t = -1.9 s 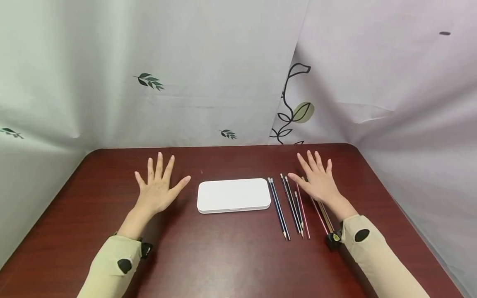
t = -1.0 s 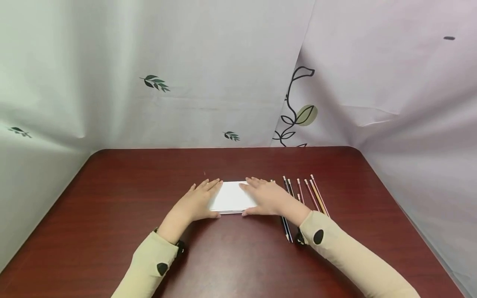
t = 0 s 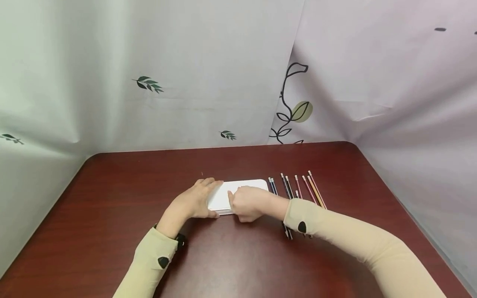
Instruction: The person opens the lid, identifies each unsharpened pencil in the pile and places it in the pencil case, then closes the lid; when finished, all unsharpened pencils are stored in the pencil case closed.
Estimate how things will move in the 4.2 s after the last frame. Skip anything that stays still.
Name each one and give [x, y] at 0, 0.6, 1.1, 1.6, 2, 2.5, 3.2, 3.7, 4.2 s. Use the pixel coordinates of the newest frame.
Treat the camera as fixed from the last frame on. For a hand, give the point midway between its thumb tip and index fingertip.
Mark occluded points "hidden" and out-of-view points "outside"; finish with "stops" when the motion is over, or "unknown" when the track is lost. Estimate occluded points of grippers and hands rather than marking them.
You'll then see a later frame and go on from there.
white pencil case: [236, 196] [233, 195] [233, 185] stops
dark blue unsharpened pencil: [277, 192] [277, 192] [277, 192] [277, 192] [277, 192] [277, 192] [277, 192] [268, 208] [270, 207]
left hand: [216, 201] [201, 191] [196, 191] [204, 201] [203, 202] stops
right hand: [230, 206] [232, 183] [234, 158] [236, 157] [244, 152] [267, 167] [273, 207] stops

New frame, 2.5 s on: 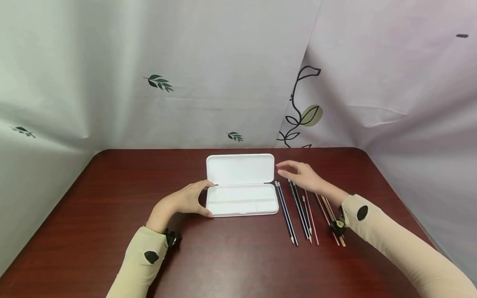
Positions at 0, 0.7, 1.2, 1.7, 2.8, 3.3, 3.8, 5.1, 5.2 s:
dark blue unsharpened pencil: [288, 214] [288, 214] [285, 211] [287, 211] [254, 169] [240, 186] [237, 193] hidden hidden
right hand: [276, 169] [280, 211] [283, 210] [282, 211] [255, 171] [244, 191] [241, 198] [281, 198] [284, 199]

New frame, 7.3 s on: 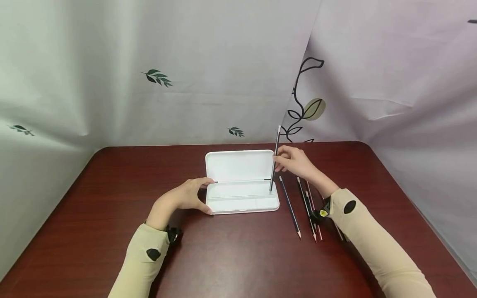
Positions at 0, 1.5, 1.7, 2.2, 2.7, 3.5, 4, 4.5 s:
dark blue unsharpened pencil: [275, 159] [240, 195] stops
red unsharpened pencil: [314, 207] [314, 207] [314, 207] [314, 207] [314, 207] [313, 208] [313, 207] [313, 192]
right hand: [271, 159] [254, 195] [257, 192] [278, 184] [309, 195] [310, 209] [310, 212] [311, 195]

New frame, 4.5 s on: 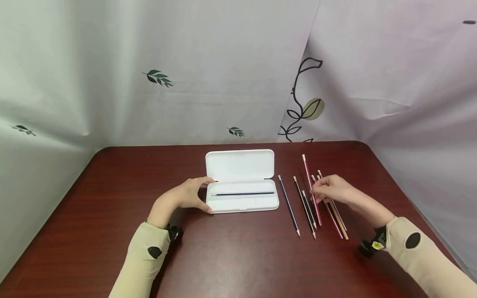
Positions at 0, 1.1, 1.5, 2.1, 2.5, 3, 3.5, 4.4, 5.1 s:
red unsharpened pencil: [312, 190] [272, 159] [256, 167] [242, 188] [243, 191] stops
right hand: [310, 194] [269, 167] [258, 176] [247, 191] [252, 193] [269, 185] [300, 188] [324, 201] [323, 212]

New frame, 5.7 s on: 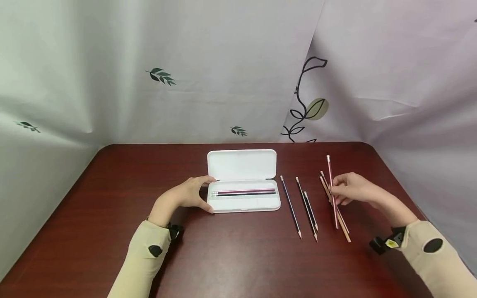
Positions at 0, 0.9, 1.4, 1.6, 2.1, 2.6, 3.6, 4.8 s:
red unsharpened pencil: [332, 192] [273, 156] [255, 166] [247, 176] [243, 188] stops
right hand: [330, 193] [270, 164] [260, 175] [256, 183] [252, 190] [252, 189] [310, 187] [323, 198]

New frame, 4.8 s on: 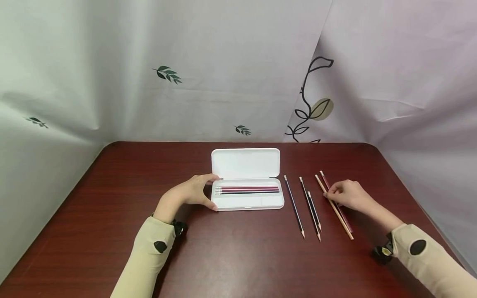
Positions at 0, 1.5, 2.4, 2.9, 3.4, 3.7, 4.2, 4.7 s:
yellow unsharpened pencil: [334, 207] [287, 152] [258, 169] [246, 182] stops
right hand: [327, 198] [285, 148] [257, 172] [253, 185] [253, 187] [258, 185] [292, 185] [329, 200]

